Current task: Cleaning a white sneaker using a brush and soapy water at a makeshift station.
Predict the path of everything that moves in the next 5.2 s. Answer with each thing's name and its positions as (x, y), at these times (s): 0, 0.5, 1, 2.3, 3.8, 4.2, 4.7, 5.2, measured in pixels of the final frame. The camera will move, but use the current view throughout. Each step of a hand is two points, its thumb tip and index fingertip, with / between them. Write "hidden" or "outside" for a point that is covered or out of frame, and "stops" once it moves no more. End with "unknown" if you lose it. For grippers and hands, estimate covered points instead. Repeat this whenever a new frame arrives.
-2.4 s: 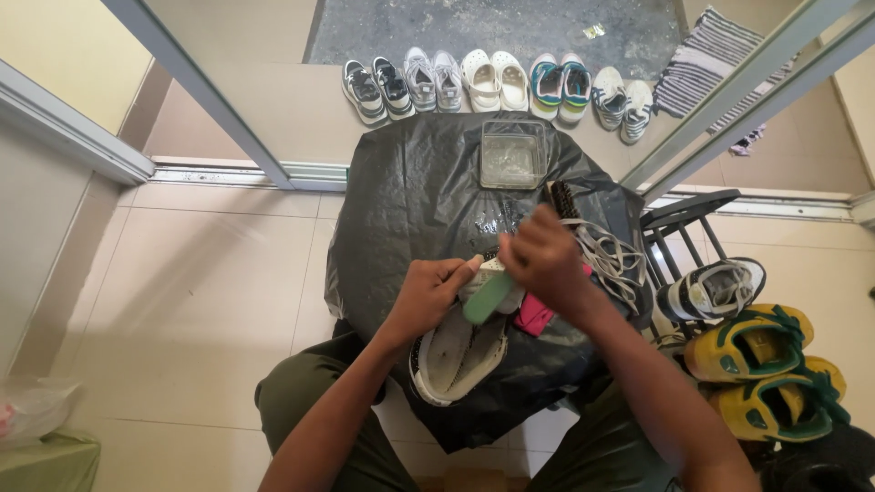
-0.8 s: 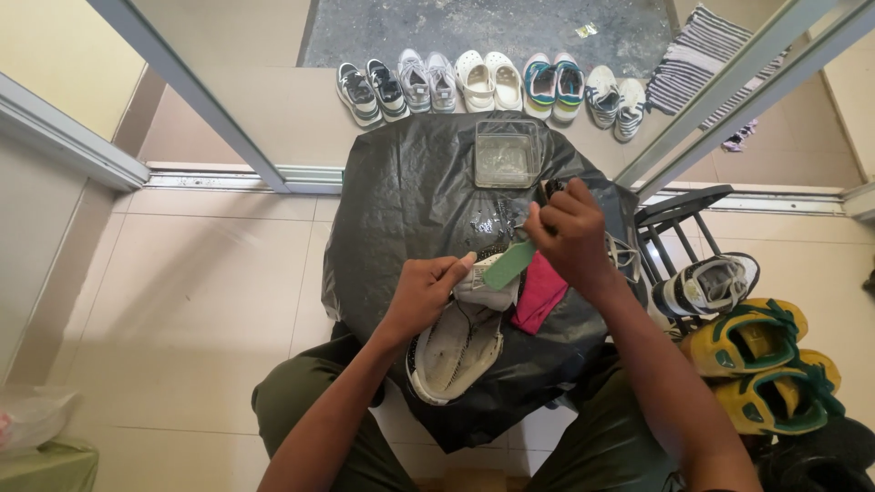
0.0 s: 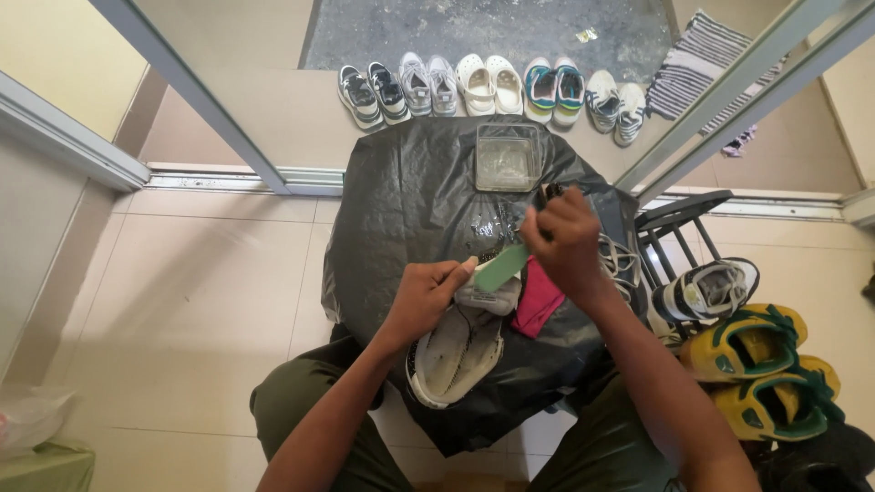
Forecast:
green scrub brush: (505, 267) (482, 301) (505, 273) (497, 312) (480, 308) (487, 298) (481, 306) (494, 275)
left hand: (469, 264)/(448, 300) (468, 262)/(449, 301) (471, 263)/(444, 302) (467, 256)/(458, 294) (468, 262)/(450, 299) (470, 263)/(453, 299) (463, 267)/(467, 288) (464, 268)/(467, 291)
right hand: (536, 213)/(541, 237) (493, 242)/(508, 268) (526, 213)/(540, 241) (493, 257)/(509, 277) (488, 247)/(506, 275) (499, 239)/(514, 264) (490, 248)/(507, 274) (518, 214)/(532, 243)

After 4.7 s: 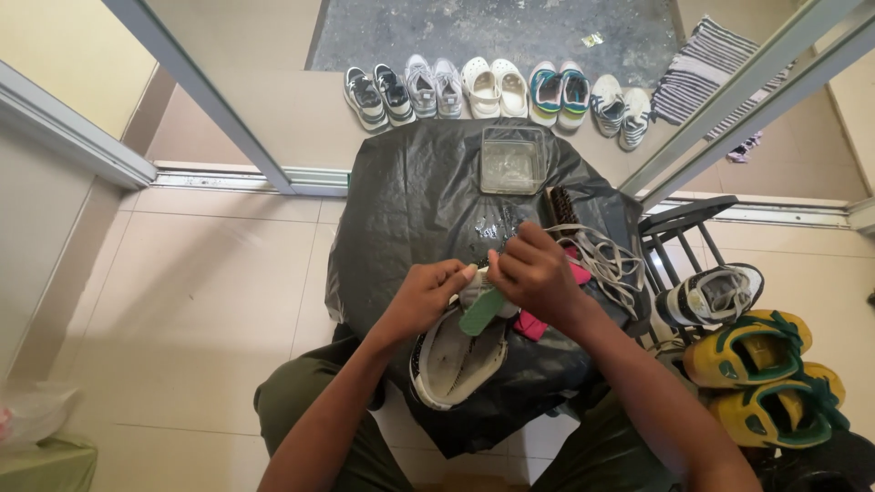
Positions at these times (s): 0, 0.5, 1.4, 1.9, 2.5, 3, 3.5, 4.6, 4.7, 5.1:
green scrub brush: (485, 307) (499, 277) (484, 305) (488, 292) (484, 302) (506, 270) (505, 288) (510, 292) (505, 309) (509, 297)
right hand: (495, 250)/(512, 276) (524, 217)/(538, 246) (494, 245)/(508, 270) (501, 232)/(516, 259) (487, 243)/(505, 268) (534, 214)/(546, 239) (520, 230)/(537, 255) (524, 234)/(539, 256) (507, 247)/(527, 271) (517, 240)/(538, 263)

